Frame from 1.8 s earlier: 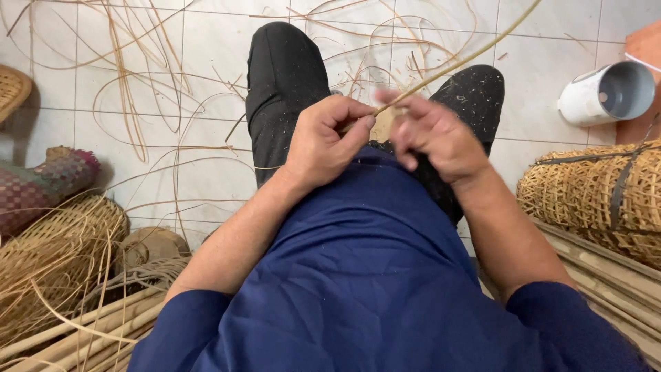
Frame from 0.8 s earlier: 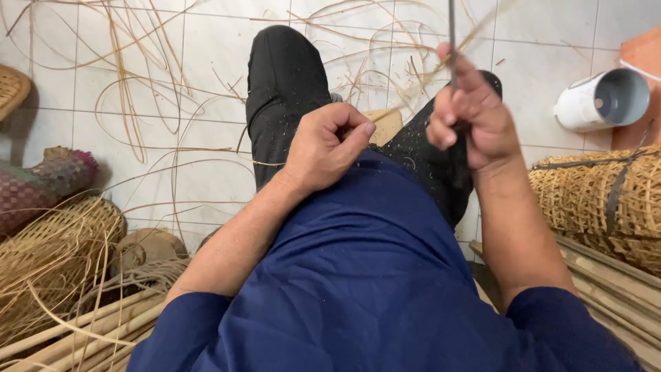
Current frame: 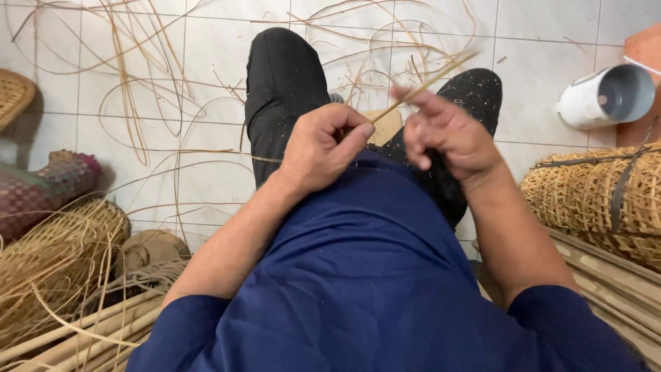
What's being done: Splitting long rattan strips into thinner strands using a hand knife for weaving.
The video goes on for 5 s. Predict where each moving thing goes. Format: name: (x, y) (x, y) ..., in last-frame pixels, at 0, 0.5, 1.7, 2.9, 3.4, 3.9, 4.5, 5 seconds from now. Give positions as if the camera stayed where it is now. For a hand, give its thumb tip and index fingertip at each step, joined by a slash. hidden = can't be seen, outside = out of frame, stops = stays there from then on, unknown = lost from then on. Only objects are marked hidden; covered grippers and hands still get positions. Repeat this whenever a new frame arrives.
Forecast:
hand knife with black handle: (426, 129) (503, 87) (440, 120) (460, 106) (392, 121) (390, 120) (383, 124) (383, 117)
long thin rattan strip: (380, 116) (378, 114) (375, 111) (376, 112) (378, 113) (374, 114) (385, 109) (388, 103)
left hand: (366, 126)/(369, 131) (361, 127)/(354, 138) (361, 126)/(362, 135) (361, 125)/(356, 136) (367, 123)/(371, 127) (361, 127)/(375, 120) (394, 125)/(398, 122) (370, 119)/(373, 123)
right hand: (419, 132)/(400, 87) (522, 64)/(498, 22) (432, 110)/(420, 61) (458, 90)/(436, 53) (394, 140)/(376, 98) (391, 136)/(375, 91) (385, 141)/(370, 98) (379, 136)/(368, 111)

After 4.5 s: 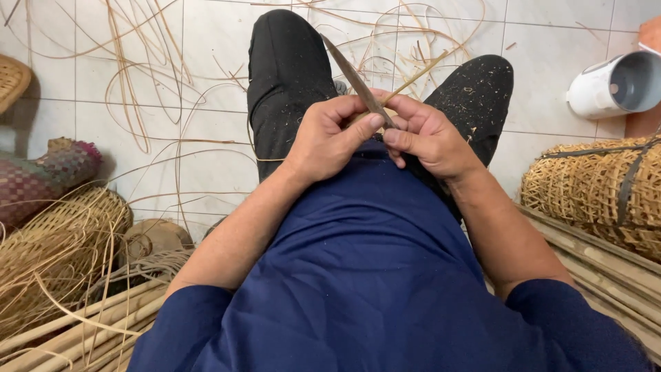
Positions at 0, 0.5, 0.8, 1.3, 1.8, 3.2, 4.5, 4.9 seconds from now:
hand knife with black handle: (384, 117) (384, 109) (385, 115) (385, 123) (385, 111) (434, 111) (448, 111) (457, 106)
left hand: (396, 118)/(399, 114) (371, 111)/(374, 115) (382, 111)/(386, 106) (375, 105)/(383, 116) (371, 110)/(370, 110) (364, 109)/(373, 104) (363, 117)/(359, 124) (367, 120)/(363, 129)
right hand: (386, 134)/(371, 89) (380, 129)/(369, 103) (381, 131)/(371, 84) (382, 139)/(368, 89) (380, 128)/(370, 99) (431, 107)/(413, 69) (444, 91)/(425, 54) (447, 76)/(438, 41)

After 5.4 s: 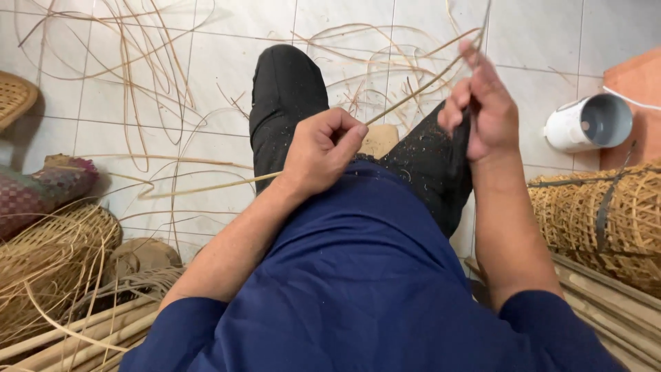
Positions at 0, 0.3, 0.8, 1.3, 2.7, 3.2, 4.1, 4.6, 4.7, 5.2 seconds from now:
hand knife with black handle: (470, 93) (399, 123) (446, 121) (469, 103) (426, 102) (386, 136) (381, 130) stops
left hand: (361, 129)/(364, 137) (366, 130)/(373, 135) (367, 134)/(365, 142) (365, 139)/(363, 146) (367, 132)/(368, 137) (371, 133)/(374, 141) (375, 133)/(382, 130) (370, 127)/(372, 137) (369, 127)/(368, 140) (373, 126)/(374, 143)
right hand: (478, 74)/(464, 42) (405, 133)/(394, 103) (434, 100)/(427, 65) (476, 83)/(465, 47) (426, 109)/(414, 76) (389, 152)/(379, 113) (381, 142)/(378, 98) (376, 141)/(381, 95) (375, 141)/(381, 95) (372, 140)/(378, 111)

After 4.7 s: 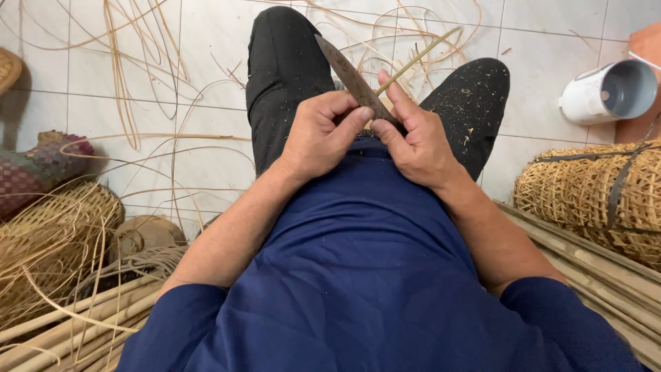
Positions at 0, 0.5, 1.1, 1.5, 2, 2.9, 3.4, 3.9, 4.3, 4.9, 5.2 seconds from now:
hand knife with black handle: (380, 112) (381, 112) (382, 109) (382, 108) (398, 112) (462, 96) (431, 78) (403, 105) (383, 108) (389, 104) (404, 90)
long thin rattan strip: (380, 91) (386, 89) (395, 86) (395, 86) (383, 101) (381, 105) (385, 98) (382, 96) (389, 92) (391, 86) (386, 90)
left hand: (368, 108)/(367, 122) (372, 108)/(373, 125) (371, 111)/(369, 118) (370, 109)/(369, 116) (371, 107)/(378, 100) (367, 122)/(363, 133) (368, 114)/(372, 120) (370, 111)/(380, 104) (380, 118)/(388, 114) (377, 106)/(381, 112) (374, 103)/(380, 106)
right hand: (375, 123)/(381, 73) (372, 122)/(378, 90) (377, 122)/(381, 86) (377, 121)/(379, 85) (401, 123)/(392, 81) (453, 67)/(445, 32) (432, 89)/(416, 53) (404, 122)/(400, 85) (385, 123)/(380, 79) (385, 114)/(377, 79) (401, 98)/(392, 76)

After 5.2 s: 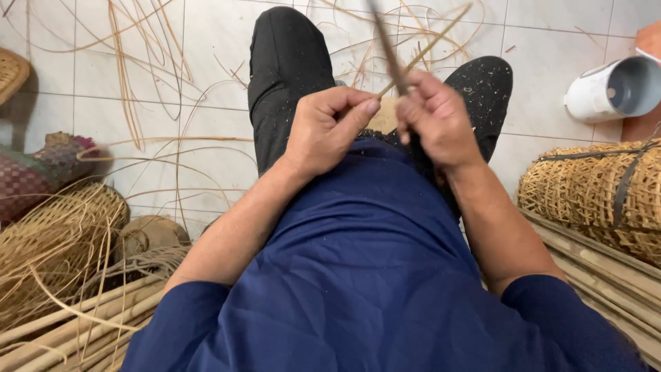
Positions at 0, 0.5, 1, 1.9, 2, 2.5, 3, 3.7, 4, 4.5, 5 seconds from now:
hand knife with black handle: (403, 91) (452, 102) (386, 121) (390, 110) (411, 103) (462, 91) (458, 94) (399, 118) (466, 70) (379, 123) (378, 124)
long thin rattan strip: (384, 92) (378, 102) (385, 100) (377, 101) stops
left hand: (373, 104)/(378, 108) (364, 115)/(364, 122) (367, 115)/(364, 121) (368, 113)/(368, 115) (365, 114)/(369, 117) (363, 121)/(362, 122) (361, 117)/(363, 111) (368, 117)/(369, 129) (361, 120)/(369, 130) (374, 123)/(381, 131) (378, 123)/(387, 125)
right hand: (400, 99)/(391, 77) (440, 82)/(429, 40) (390, 135)/(370, 94) (395, 122)/(381, 81) (412, 108)/(397, 68) (457, 59)/(451, 27) (458, 60)/(450, 24) (397, 129)/(379, 87) (468, 48)/(453, 10) (378, 137)/(363, 101) (375, 137)/(360, 100)

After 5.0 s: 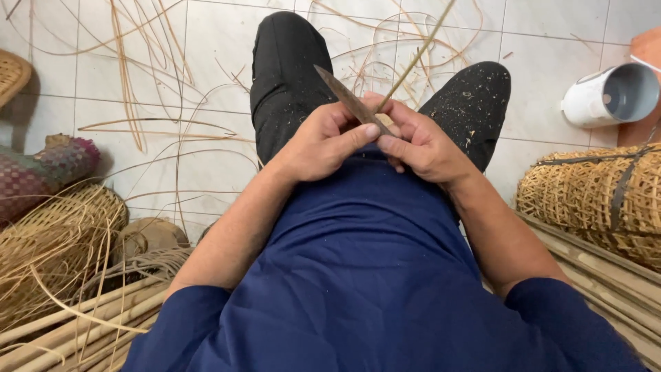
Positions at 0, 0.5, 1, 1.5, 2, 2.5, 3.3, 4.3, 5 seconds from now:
hand knife with black handle: (381, 128) (382, 118) (384, 125) (382, 127) (379, 126) (424, 100) (385, 125) (391, 129) (467, 80)
long thin rattan strip: (381, 106) (383, 99) (392, 98) (385, 92) (385, 92) (388, 112) (387, 108) (389, 110) (383, 103)
left hand: (381, 127)/(390, 128) (378, 115)/(375, 133) (374, 125)/(376, 146) (372, 124)/(376, 138) (374, 127)/(378, 139) (373, 124)/(385, 122) (379, 128)/(376, 144) (372, 126)/(377, 131) (367, 117)/(369, 122)
right hand: (378, 141)/(364, 104) (379, 132)/(402, 69) (369, 137)/(382, 101) (380, 137)/(383, 94) (380, 137)/(390, 84) (424, 103)/(427, 74) (385, 138)/(393, 83) (394, 141)/(373, 101) (475, 69)/(448, 44)

